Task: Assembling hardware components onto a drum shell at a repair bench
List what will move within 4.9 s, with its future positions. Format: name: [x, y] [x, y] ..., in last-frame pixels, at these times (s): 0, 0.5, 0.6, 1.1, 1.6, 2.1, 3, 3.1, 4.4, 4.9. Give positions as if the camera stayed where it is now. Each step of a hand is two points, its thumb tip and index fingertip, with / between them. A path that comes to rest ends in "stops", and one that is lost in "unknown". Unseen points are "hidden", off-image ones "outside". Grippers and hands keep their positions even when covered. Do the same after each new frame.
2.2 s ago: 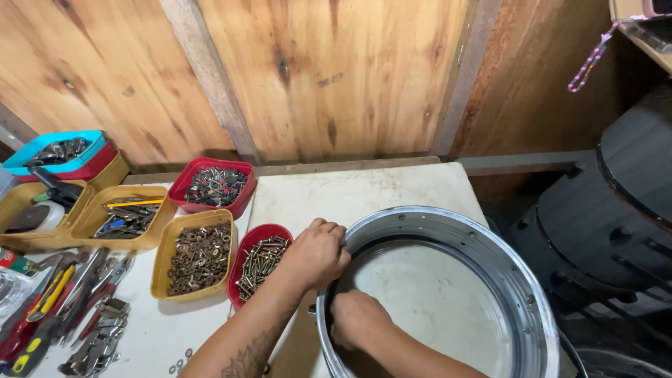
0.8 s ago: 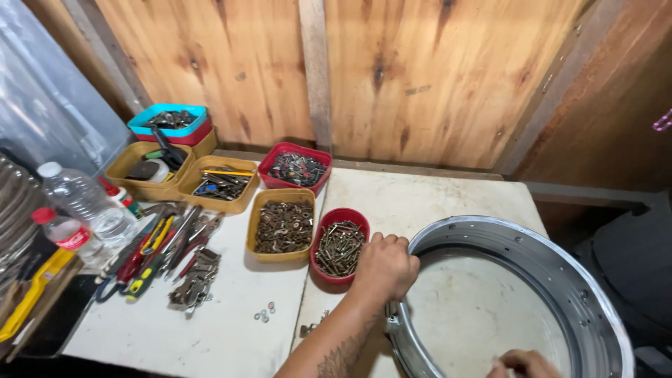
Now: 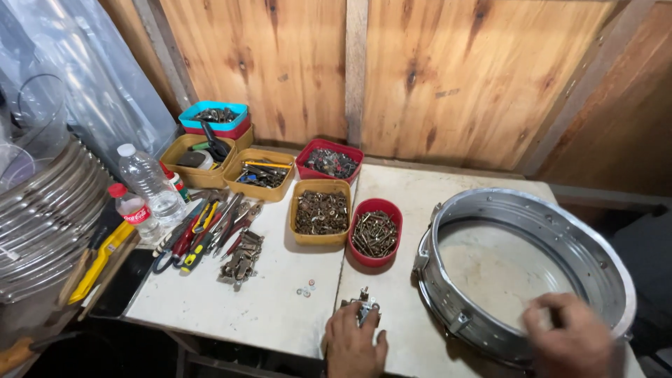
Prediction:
chrome snare drum shell: [522, 275] [522, 275] [522, 275] [522, 275] [522, 275] [522, 275] [522, 275] [522, 275] [539, 269] [540, 269]
chrome snare strainer with lever: [363, 308] [344, 281] [343, 274] stops
left hand: [384, 331]/[377, 307] [352, 299]/[352, 284] [353, 297]/[351, 279] [350, 297]/[349, 282] [362, 335]/[368, 323] [391, 330]/[395, 317] [397, 331]/[398, 320] [397, 331]/[399, 320] [316, 298]/[315, 286] [353, 273]/[342, 251]
right hand: [527, 318]/[533, 309] [383, 324]/[384, 324] [378, 315]/[379, 317] [400, 337]/[404, 323] [508, 292]/[513, 280] [493, 302]/[494, 283] [535, 281]/[547, 277] [530, 284]/[544, 279] [525, 277]/[540, 287] [525, 278]/[542, 290]

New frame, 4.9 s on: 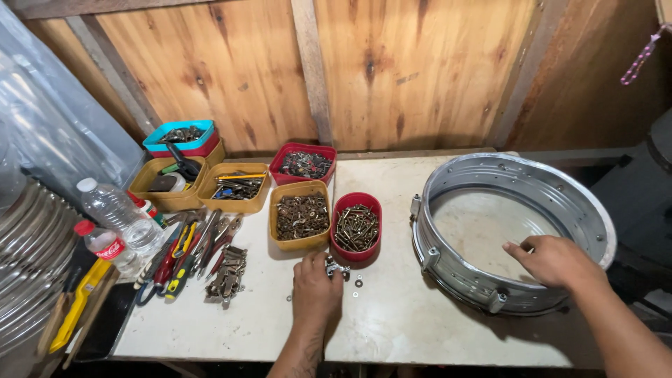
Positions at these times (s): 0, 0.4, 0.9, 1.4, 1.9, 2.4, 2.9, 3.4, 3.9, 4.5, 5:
chrome snare drum shell: [511, 233] [515, 231] [515, 232] [517, 232] [517, 231] [518, 229] [522, 225] [530, 224] [533, 224] [527, 223] [513, 225]
chrome snare strainer with lever: [335, 269] [338, 274] [340, 278] [337, 279] [334, 277] [415, 315] [438, 290] [438, 288] [443, 280] [446, 282] [448, 284]
left hand: [339, 269]/[326, 249] [333, 266]/[336, 251] [332, 270]/[327, 273] [350, 290]/[326, 267] [341, 285]/[327, 267] [415, 322]/[420, 311] [439, 297]/[442, 286] [443, 293]/[449, 284] [449, 287]/[451, 289] [453, 287]/[452, 279] [452, 294]/[451, 275]

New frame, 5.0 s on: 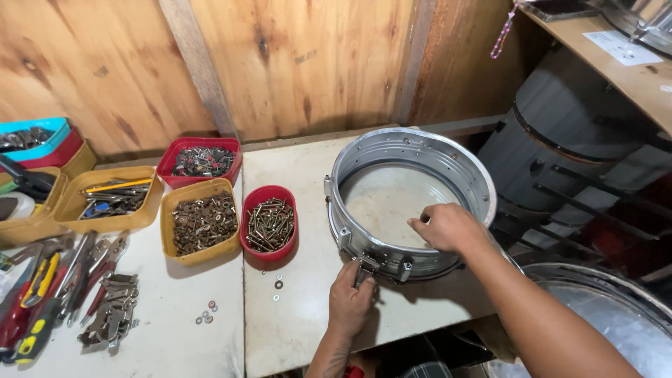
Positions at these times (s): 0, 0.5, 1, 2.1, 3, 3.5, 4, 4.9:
chrome snare drum shell: [411, 205] [402, 205] [400, 210] [420, 233] [427, 239] [410, 240] [409, 228] [405, 215]
chrome snare strainer with lever: [365, 269] [365, 268] [370, 252] [388, 235] [413, 250] [366, 300] [277, 297] [247, 271]
left hand: [369, 279]/[367, 259] [368, 280]/[362, 253] [372, 260]/[367, 239] [395, 245]/[389, 264] [429, 265]/[409, 280] [373, 314]/[368, 281] [288, 306]/[271, 287] [256, 279]/[230, 272]
right hand: [411, 221]/[425, 225] [400, 227]/[403, 230] [397, 193]/[398, 213] [425, 147]/[428, 182] [449, 167]/[457, 204] [393, 244]/[408, 256] [388, 252]/[403, 262] [393, 215]/[402, 221]

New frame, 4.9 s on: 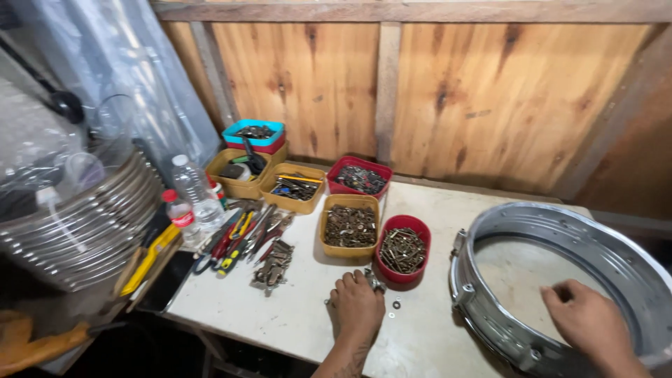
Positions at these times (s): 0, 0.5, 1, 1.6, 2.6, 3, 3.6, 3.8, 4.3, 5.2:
left hand: [379, 291]/[360, 276] [363, 296]/[347, 276] [360, 298]/[343, 278] [360, 298]/[346, 279] [362, 299]/[347, 280] [362, 299]/[346, 281] [362, 299]/[346, 281] [361, 299]/[346, 281] [361, 299]/[346, 281] [315, 281]/[297, 271]

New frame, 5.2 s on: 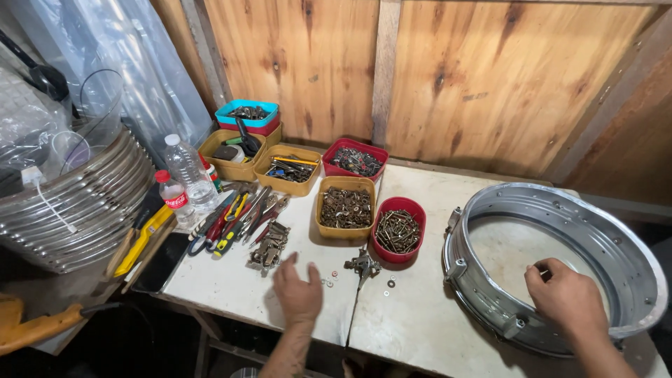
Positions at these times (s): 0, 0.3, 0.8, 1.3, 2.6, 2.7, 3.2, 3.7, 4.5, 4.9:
tarnished metal snare strainer: [273, 242] [273, 242] [273, 242] [273, 242] [297, 254] [317, 259] [468, 307] [484, 301] stops
tarnished metal snare strainer: [262, 258] [261, 252] [243, 258] [240, 264] [248, 263] stops
left hand: [311, 262]/[293, 252] [265, 254]/[252, 247] [240, 264]/[233, 257] [232, 271]/[229, 263] [284, 264]/[289, 262] [306, 271]/[309, 266] [454, 327]/[449, 308] [464, 322]/[466, 306] [472, 318]/[469, 306] [474, 319]/[472, 307]

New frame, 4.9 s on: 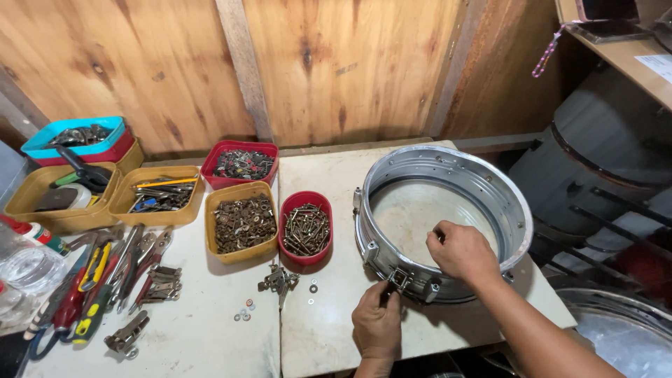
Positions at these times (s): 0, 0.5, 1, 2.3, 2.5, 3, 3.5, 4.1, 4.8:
tarnished metal snare strainer: [396, 281] [287, 314] [248, 347] [253, 346] [252, 347] [277, 338] [316, 340] [375, 323] [374, 283]
left hand: [395, 294]/[390, 282] [294, 324]/[280, 315] [251, 366]/[243, 355] [252, 368]/[248, 353] [250, 369]/[246, 354] [265, 351]/[266, 346] [311, 347]/[314, 343] [385, 335]/[371, 303] [391, 294]/[380, 274]
right hand: [433, 235]/[439, 240] [419, 241]/[419, 234] [275, 275]/[277, 260] [262, 272]/[275, 270] [272, 280]/[277, 280] [282, 323]/[288, 328] [313, 324]/[316, 327] [378, 302]/[380, 314] [431, 229]/[433, 221]

